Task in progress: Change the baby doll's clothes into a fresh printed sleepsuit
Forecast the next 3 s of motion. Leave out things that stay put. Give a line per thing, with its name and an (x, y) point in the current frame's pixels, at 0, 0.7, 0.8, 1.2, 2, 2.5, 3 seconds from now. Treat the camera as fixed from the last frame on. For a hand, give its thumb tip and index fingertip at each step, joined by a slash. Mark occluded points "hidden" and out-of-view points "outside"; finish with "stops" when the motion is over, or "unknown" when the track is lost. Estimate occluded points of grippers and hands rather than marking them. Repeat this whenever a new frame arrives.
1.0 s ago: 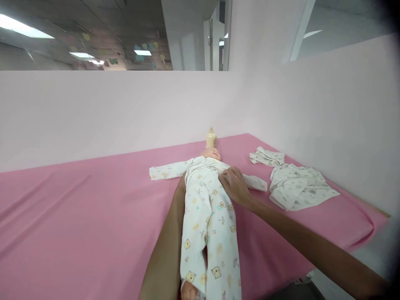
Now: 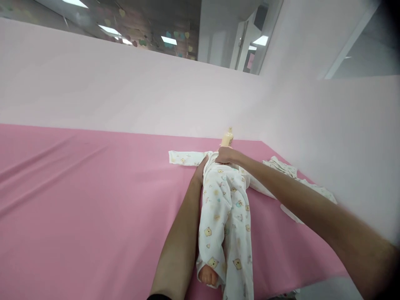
printed baby pants: (225, 212) (227, 213) (225, 208) (225, 210) (223, 210) (222, 208) (235, 219)
right hand: (219, 163)/(221, 163) (215, 164)/(215, 163) (215, 161)/(214, 160) (220, 156)/(217, 154) (228, 166)/(230, 168) (246, 174)/(249, 172) (256, 178)/(258, 183)

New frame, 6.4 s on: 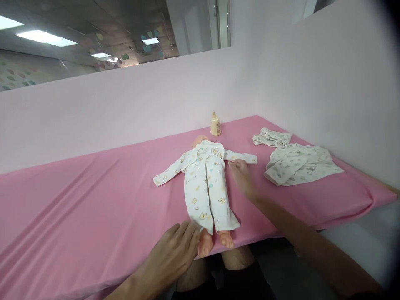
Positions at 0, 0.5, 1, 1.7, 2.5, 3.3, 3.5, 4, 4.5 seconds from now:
printed baby pants: (208, 191) (208, 193) (208, 205) stops
printed long-sleeve baby shirt: (204, 152) (204, 152) (204, 152) (206, 156) (202, 160) (207, 167) (208, 166) (209, 167) (206, 166)
left hand: (190, 243)/(195, 242) (191, 248)/(198, 238) (190, 174)/(185, 165) (188, 163)/(189, 165) (188, 176)/(191, 175) (194, 167)/(198, 172) (194, 149)/(199, 151) (199, 153)/(204, 156) (201, 148)/(203, 152)
right hand: (231, 167)/(232, 165) (212, 248)/(204, 244) (219, 154)/(225, 152) (227, 168)/(232, 174) (203, 176)/(211, 181) (200, 150)/(201, 148) (200, 148)/(201, 146) (205, 151)/(204, 147) (203, 146)/(206, 147)

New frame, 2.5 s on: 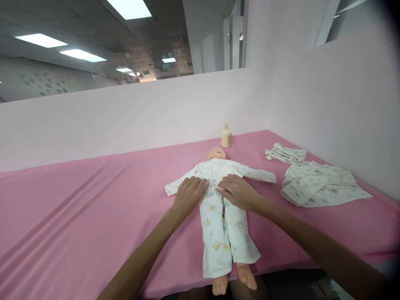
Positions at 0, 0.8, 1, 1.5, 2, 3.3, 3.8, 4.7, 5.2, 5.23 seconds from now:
printed long-sleeve baby shirt: (217, 171) (221, 178) (220, 178) (222, 179) (219, 178) stops
left hand: (201, 187)/(204, 186) (208, 178)/(212, 184) (208, 159)/(212, 162) (212, 164)/(216, 167) (214, 159)/(215, 163) (208, 163)/(207, 166) (209, 164)/(209, 165) (211, 167)/(208, 170) stops
right hand: (218, 188)/(226, 194) (212, 160)/(213, 159) (213, 159)/(214, 156) (218, 162)/(216, 157) (217, 157)/(219, 158) (214, 164)/(216, 163) (216, 167)/(215, 167) (217, 164)/(222, 165) (222, 160)/(223, 164) (223, 160)/(224, 163)

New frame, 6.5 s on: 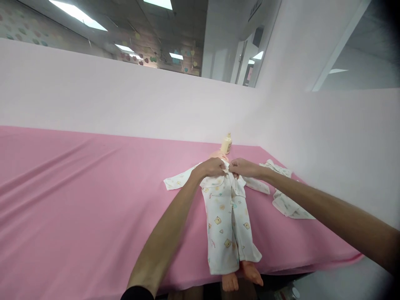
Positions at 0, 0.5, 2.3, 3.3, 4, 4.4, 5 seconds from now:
printed long-sleeve baby shirt: (224, 181) (223, 182) (222, 171) (197, 180) (196, 185) (194, 187) (192, 188)
left hand: (226, 175)/(221, 175) (223, 173)/(219, 172) (198, 166)/(191, 164) (198, 167)/(191, 170) (181, 178)/(180, 180) (180, 179)/(181, 179) (179, 178)/(177, 180)
right hand: (231, 172)/(235, 174) (231, 172)/(230, 175) (253, 170)/(254, 174) (204, 180)/(198, 171) (209, 170)/(204, 162) (195, 177)/(189, 176) (196, 169)/(192, 167)

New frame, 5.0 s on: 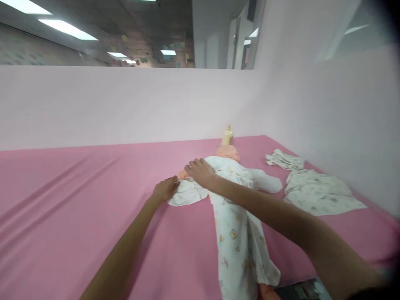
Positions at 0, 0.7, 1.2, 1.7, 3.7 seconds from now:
baby doll: (233, 182) (227, 182) (225, 182) (220, 182) (221, 183)
printed long-sleeve baby shirt: (193, 191) (190, 190) (250, 176) (254, 176) (264, 182)
left hand: (178, 183)/(176, 184) (173, 185)/(172, 186) (247, 163)/(243, 166) (240, 169)/(241, 166) (265, 177)/(263, 172)
right hand: (193, 172)/(188, 169) (258, 164)/(258, 161) (275, 175)/(274, 180) (297, 175)/(292, 177) (283, 178)/(280, 180)

